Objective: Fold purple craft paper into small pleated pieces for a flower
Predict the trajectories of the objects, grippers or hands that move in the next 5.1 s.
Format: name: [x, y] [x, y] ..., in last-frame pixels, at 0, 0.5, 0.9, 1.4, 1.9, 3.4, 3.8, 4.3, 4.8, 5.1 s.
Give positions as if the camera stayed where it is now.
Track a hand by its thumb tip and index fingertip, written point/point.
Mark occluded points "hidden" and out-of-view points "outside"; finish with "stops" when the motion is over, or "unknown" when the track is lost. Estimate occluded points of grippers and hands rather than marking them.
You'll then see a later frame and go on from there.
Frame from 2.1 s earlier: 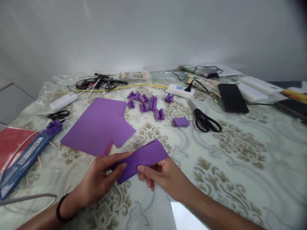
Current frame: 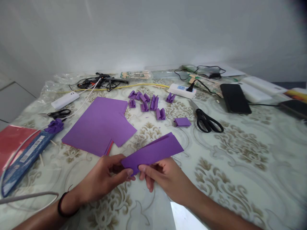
folded purple paper strip: [152, 153] [148, 157] [145, 155] [136, 152] [130, 147] [141, 161] [128, 147] [140, 160] [144, 157] [147, 149]
left hand: [134, 169]/[136, 169] [138, 177]/[136, 184] [136, 176]/[133, 179] [133, 167]/[128, 180] [123, 155]/[122, 163] [137, 169]/[131, 189] [123, 155]/[121, 175] [133, 168]/[131, 187] [132, 166]/[126, 180] [127, 160]/[118, 170]
right hand: [136, 164]/[140, 178] [133, 169]/[139, 184] [136, 165]/[141, 180] [148, 148]/[150, 166] [143, 153]/[148, 166] [140, 170]/[144, 182] [152, 149]/[158, 161] [138, 172]/[144, 181] [141, 164]/[147, 174] [144, 157]/[153, 167]

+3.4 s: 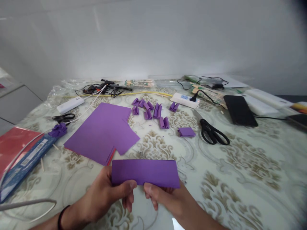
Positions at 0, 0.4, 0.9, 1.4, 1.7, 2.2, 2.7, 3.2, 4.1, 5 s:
folded purple paper strip: [145, 172] [132, 156] [143, 171] [147, 167] [151, 159] [146, 169] [134, 161] [130, 156] [144, 176] [138, 166]
left hand: [140, 181]/[134, 202] [126, 164]/[123, 186] [136, 179]/[133, 201] [135, 177]/[128, 192] [130, 170]/[120, 181] [138, 180]/[134, 194] [130, 171]/[125, 189] [127, 166]/[122, 185] [139, 185]/[131, 196] [133, 175]/[128, 193]
right hand: [144, 182]/[147, 196] [156, 160]/[163, 173] [141, 184]/[147, 194] [144, 175]/[150, 186] [148, 168]/[157, 179] [138, 178]/[144, 187] [147, 168]/[154, 176] [157, 156]/[160, 166] [141, 185]/[147, 186] [145, 179]/[147, 180]

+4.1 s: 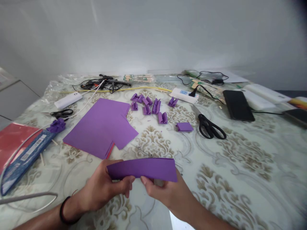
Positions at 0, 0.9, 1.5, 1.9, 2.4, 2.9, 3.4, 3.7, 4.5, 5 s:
folded purple paper strip: [141, 169] [136, 159] [139, 161] [139, 164] [138, 168] [142, 174] [141, 175] [137, 166] [127, 150] [140, 167]
left hand: [137, 177]/[129, 188] [131, 168]/[126, 185] [133, 171]/[120, 182] [132, 171]/[129, 176] [133, 175]/[129, 178] [137, 182]/[134, 184] [136, 182]/[125, 186] [131, 174]/[122, 181] [122, 160]/[115, 173] [131, 173]/[128, 177]
right hand: [139, 177]/[145, 178] [142, 171]/[144, 172] [145, 167]/[154, 176] [141, 171]/[143, 174] [141, 180]/[142, 176] [138, 185]/[145, 183] [143, 188]/[151, 185] [145, 177]/[152, 179] [153, 155]/[159, 160] [141, 173]/[141, 171]

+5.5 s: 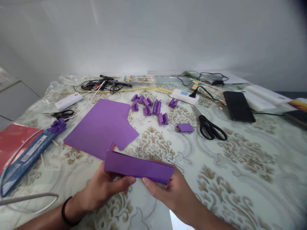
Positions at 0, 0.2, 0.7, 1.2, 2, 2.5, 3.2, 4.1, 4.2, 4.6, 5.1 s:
folded purple paper strip: [138, 168] [136, 171] [137, 172] [140, 161] [145, 152] [152, 160] [146, 163] [137, 158] [138, 158] [142, 167] [143, 168]
left hand: [134, 179]/[130, 175] [135, 180]/[133, 177] [130, 177]/[128, 171] [122, 163]/[118, 169] [127, 165]/[124, 169] [134, 177]/[132, 180] [127, 178]/[128, 165] [130, 174]/[124, 181] [130, 174]/[126, 179] [134, 182]/[135, 184] unknown
right hand: [141, 177]/[143, 177] [139, 182]/[146, 186] [141, 184]/[153, 188] [144, 174]/[149, 177] [152, 161]/[161, 170] [142, 172]/[152, 180] [145, 170]/[158, 183] [152, 159]/[161, 170] [149, 163]/[159, 173] [142, 177]/[150, 184] [141, 179]/[152, 187]

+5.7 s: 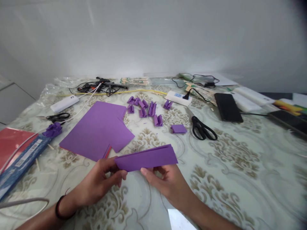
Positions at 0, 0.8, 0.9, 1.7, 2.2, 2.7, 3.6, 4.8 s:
folded purple paper strip: [146, 159] [144, 161] [145, 160] [142, 164] [139, 171] [135, 167] [148, 187] [119, 151]
left hand: [127, 170]/[122, 181] [125, 169]/[121, 178] [124, 169]/[121, 178] [124, 176]/[126, 180] [130, 180]/[126, 185] [127, 177]/[122, 182] unknown
right hand: [142, 167]/[152, 178] [138, 167]/[151, 177] [138, 168]/[150, 177] [139, 170]/[148, 181] [135, 177]/[136, 181] [140, 175]/[150, 179] [139, 195]/[137, 172] [151, 157]/[155, 160]

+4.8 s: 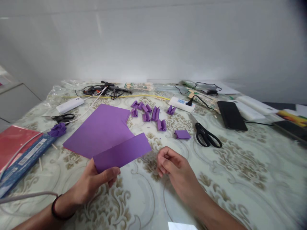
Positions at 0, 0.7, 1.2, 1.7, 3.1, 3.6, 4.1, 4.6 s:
folded purple paper strip: [123, 153] [125, 155] [134, 166] [136, 167] [143, 159] [156, 174] [155, 187] [148, 177]
left hand: [118, 168]/[112, 182] [123, 171]/[114, 184] [124, 175]/[118, 186] [130, 177]/[125, 185] [120, 166]/[117, 171] [130, 178]/[126, 184] [132, 191]/[129, 193] [126, 187]/[125, 179]
right hand: [155, 160]/[159, 165] [145, 177]/[152, 186] [148, 174]/[153, 186] [139, 182]/[147, 194] [156, 168]/[167, 182] [145, 182]/[144, 180] [138, 193]/[137, 194] [145, 186]/[152, 189]

